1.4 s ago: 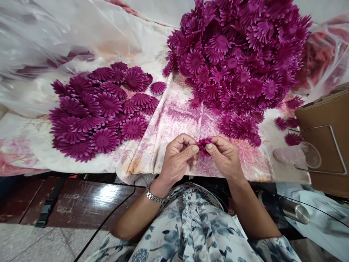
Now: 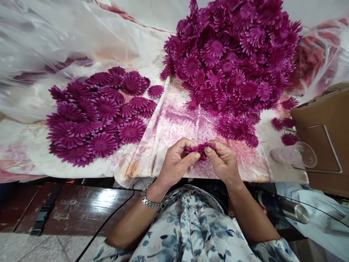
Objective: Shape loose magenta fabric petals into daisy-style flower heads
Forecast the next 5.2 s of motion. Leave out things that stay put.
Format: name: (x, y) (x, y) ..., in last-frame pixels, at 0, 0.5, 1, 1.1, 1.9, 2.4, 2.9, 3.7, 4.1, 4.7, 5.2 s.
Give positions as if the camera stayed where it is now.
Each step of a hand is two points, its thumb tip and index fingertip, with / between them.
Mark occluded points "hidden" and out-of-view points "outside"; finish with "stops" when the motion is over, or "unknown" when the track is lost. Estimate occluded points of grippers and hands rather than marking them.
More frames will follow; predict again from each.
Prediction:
magenta fabric petal stack: (200, 151) (181, 141) (201, 149) (203, 148) (202, 149) (190, 138) (205, 142) (195, 148) (200, 150) (205, 146) (193, 139)
magenta fabric petal layer: hidden (213, 142) hidden hidden hidden (229, 139) hidden hidden hidden hidden hidden
left hand: (202, 153)/(194, 153) (185, 139)/(177, 140) (205, 147)/(198, 150) (203, 146)/(197, 150) (199, 148)/(199, 151) (190, 139)/(186, 140) (203, 143)/(201, 143) (202, 143)/(199, 140) (206, 146)/(199, 152) (204, 147)/(202, 144) (191, 140)/(187, 134)
right hand: (204, 148)/(201, 152) (211, 141)/(210, 143) (202, 149)/(205, 154) (203, 149)/(204, 152) (199, 153)/(205, 159) (234, 139)/(234, 147) (251, 134)/(257, 121) (233, 136)/(232, 126) (212, 150)/(209, 144) (215, 146)/(212, 147) (235, 147)/(233, 147)

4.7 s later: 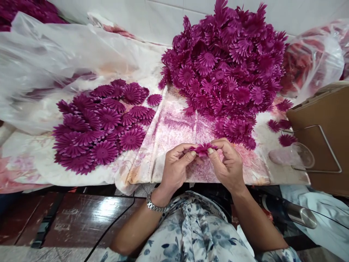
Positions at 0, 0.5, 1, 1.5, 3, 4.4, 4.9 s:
magenta fabric petal stack: (201, 151) (189, 144) (194, 150) (195, 156) (212, 152) (213, 157) (216, 157)
magenta fabric petal layer: hidden (226, 149) (222, 140) hidden hidden hidden hidden
left hand: (200, 151)/(198, 148) (187, 145)/(183, 139) (186, 143)/(190, 136) (199, 150)/(194, 142) (212, 153)/(208, 156) (203, 151)/(205, 153) (210, 158)/(213, 157)
right hand: (211, 150)/(208, 151) (230, 150)/(228, 150) (229, 141)/(227, 139) (244, 133)/(248, 122) (214, 153)/(213, 153) (216, 154)/(215, 159) (211, 158)/(216, 164)

